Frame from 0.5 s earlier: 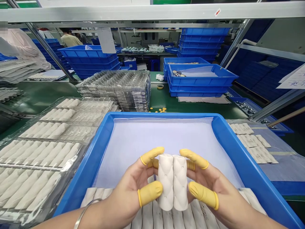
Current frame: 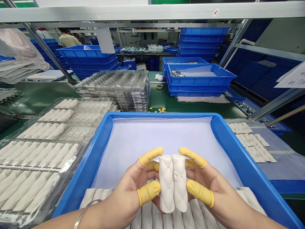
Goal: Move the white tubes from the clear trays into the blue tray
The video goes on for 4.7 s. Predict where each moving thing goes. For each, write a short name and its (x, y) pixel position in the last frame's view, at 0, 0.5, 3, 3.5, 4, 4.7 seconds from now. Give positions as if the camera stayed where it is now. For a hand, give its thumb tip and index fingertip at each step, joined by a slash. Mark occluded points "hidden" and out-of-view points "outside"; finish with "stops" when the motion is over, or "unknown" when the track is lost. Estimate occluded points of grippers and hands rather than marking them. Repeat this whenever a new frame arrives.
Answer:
left hand: (161, 184)/(161, 152) (163, 191)/(165, 155) (82, 98)/(79, 96) (80, 97)/(76, 92) (122, 121)/(124, 117) (153, 170)/(156, 157)
right hand: (188, 179)/(181, 151) (188, 186)/(179, 154) unknown

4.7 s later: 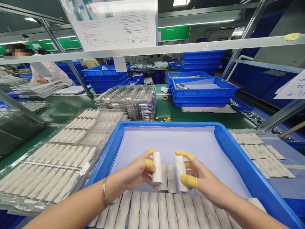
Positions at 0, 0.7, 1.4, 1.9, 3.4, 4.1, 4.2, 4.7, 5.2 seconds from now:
white quilted tube: (157, 168) (165, 185) (165, 176) (166, 179) (166, 177) (167, 178) (167, 177) (167, 180) (167, 184)
white quilted tube: (181, 173) (176, 183) (177, 178) (179, 181) (177, 177) (178, 177) (178, 177) (178, 180) (182, 185)
left hand: (159, 171)/(162, 161) (170, 190)/(170, 169) (166, 175)/(168, 155) (163, 183)/(165, 156) (163, 176)/(165, 153) (164, 174)/(166, 153) (164, 173)/(167, 154) (167, 183)/(169, 159) (171, 195)/(177, 177)
right hand: (180, 175)/(177, 155) (184, 183)/(174, 160) (183, 178)/(175, 156) (185, 179)/(177, 157) (184, 177)/(179, 154) (183, 172)/(179, 153) (184, 171)/(179, 154) (182, 178)/(175, 157) (178, 189)/(175, 174)

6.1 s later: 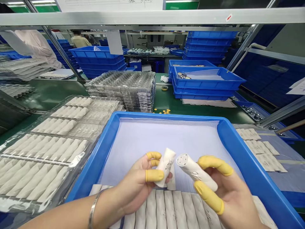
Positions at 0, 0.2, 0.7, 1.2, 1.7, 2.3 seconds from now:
white quilted tube: (165, 167) (169, 176) (170, 183) (171, 184) (170, 184) (169, 182)
white quilted tube: (196, 172) (185, 172) (184, 181) (184, 186) (184, 186) (184, 183)
left hand: (167, 175)/(162, 161) (175, 185)/(171, 157) (174, 195)/(170, 154) (167, 184)/(168, 153) (171, 195)/(169, 156) (167, 181)/(168, 154)
right hand: (197, 176)/(203, 164) (187, 175)/(188, 161) (193, 182)/(186, 156) (197, 186)/(186, 157) (194, 188)/(185, 157) (195, 180)/(187, 155)

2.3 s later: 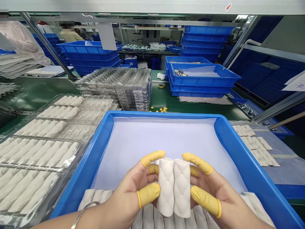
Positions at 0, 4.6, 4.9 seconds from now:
left hand: (163, 187)/(164, 156) (143, 147)/(148, 134) (163, 185)/(161, 168)

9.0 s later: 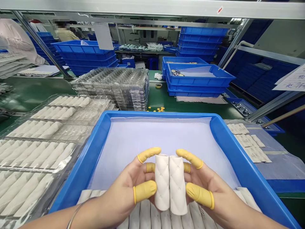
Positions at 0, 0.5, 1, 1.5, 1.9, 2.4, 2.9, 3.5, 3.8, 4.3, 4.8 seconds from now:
white quilted tube: (162, 182) (163, 182) (161, 182) (163, 193) (161, 194) (159, 174) (160, 181) (163, 187) (161, 182) (160, 181) (161, 184)
white quilted tube: (177, 185) (176, 181) (174, 181) (181, 191) (180, 194) (188, 173) (175, 181) stops
left hand: (159, 184)/(160, 152) (158, 183)/(159, 151) (164, 195)/(161, 156) (166, 199)/(179, 184) (163, 198)/(171, 184) (162, 182)/(157, 165) (162, 190)/(158, 150) (161, 194)/(161, 157) (158, 184)/(159, 153) (157, 184)/(159, 154) (159, 191)/(160, 156)
right hand: (186, 185)/(178, 154) (183, 181)/(176, 150) (177, 188)/(170, 157) (180, 192)/(172, 179) (180, 193)/(172, 181) (186, 178)/(194, 171) (179, 188)/(174, 159) (186, 191)/(176, 154) (188, 183)/(178, 152) (186, 189)/(177, 154) (186, 188)/(178, 155)

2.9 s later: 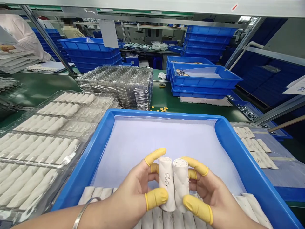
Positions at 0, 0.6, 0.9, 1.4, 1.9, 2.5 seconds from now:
white quilted tube: (166, 183) (169, 190) (168, 185) stops
left hand: (169, 193)/(164, 152) (168, 197)/(167, 159) (164, 187)/(165, 155) (164, 186)/(165, 156) (166, 194)/(166, 158) (168, 199)/(165, 155)
right hand: (186, 192)/(180, 161) (195, 196)/(182, 156) (197, 188)/(185, 155) (194, 194)/(184, 156) (194, 193)/(184, 157) (195, 194)/(182, 156)

